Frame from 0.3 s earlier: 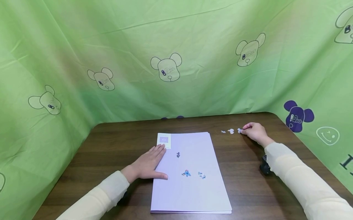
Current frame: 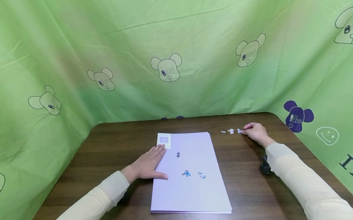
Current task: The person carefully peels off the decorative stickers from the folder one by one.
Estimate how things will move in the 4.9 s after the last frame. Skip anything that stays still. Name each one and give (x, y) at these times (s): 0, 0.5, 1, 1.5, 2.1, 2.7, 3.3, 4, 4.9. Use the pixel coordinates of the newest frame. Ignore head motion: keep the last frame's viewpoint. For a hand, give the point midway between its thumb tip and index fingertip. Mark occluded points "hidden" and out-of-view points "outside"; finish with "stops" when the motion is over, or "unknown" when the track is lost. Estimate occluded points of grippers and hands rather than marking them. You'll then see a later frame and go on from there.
right hand: (252, 131) (251, 129) (242, 129) (227, 137) (214, 156) (211, 171) (211, 175) stops

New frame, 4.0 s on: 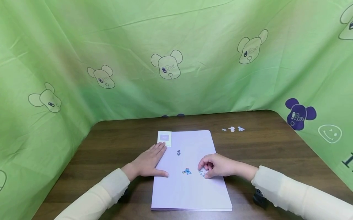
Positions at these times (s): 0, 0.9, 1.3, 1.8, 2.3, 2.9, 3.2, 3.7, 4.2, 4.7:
white and light blue cartoon sticker: (202, 173) (202, 173) (203, 173) (202, 173) (203, 173) (201, 170) (202, 168) (204, 164) (209, 162) (208, 156)
right hand: (212, 174) (210, 173) (212, 174) (210, 171) (211, 170) (213, 168) (213, 167) (215, 164) (219, 161) (220, 158)

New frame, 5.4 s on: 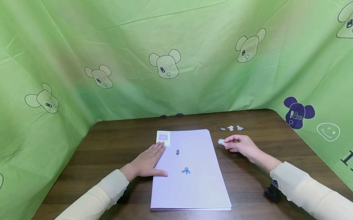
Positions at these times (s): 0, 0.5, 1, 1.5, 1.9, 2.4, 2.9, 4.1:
white and light blue cartoon sticker: (221, 142) (236, 132) (248, 126) (250, 125) (248, 127) stops
right hand: (233, 144) (247, 133) (257, 127) (258, 125) (259, 128) (259, 128) (260, 129) (254, 126)

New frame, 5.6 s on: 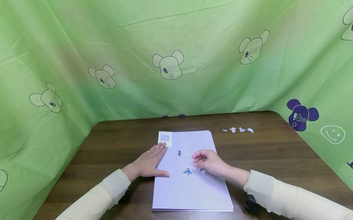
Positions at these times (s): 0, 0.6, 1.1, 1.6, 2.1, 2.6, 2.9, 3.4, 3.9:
right hand: (202, 162) (198, 171) (198, 173) stops

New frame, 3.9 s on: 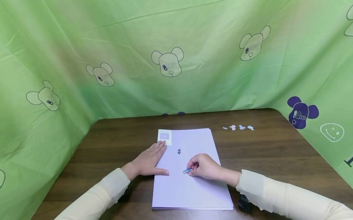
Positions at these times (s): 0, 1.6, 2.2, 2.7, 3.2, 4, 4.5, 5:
bright blue cartoon sticker: (188, 171) (190, 162) (199, 154) (213, 146) (228, 136) (257, 128) (262, 126) (260, 127)
right hand: (198, 173) (201, 162) (210, 155) (223, 146) (239, 137) (267, 128) stops

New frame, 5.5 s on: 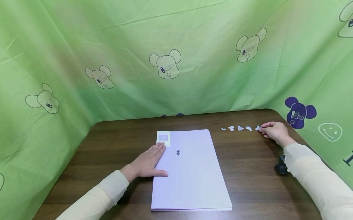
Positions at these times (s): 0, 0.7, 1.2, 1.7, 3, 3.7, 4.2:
right hand: (268, 129) (270, 129) (271, 128) (255, 128) (200, 143) (188, 149) (188, 153)

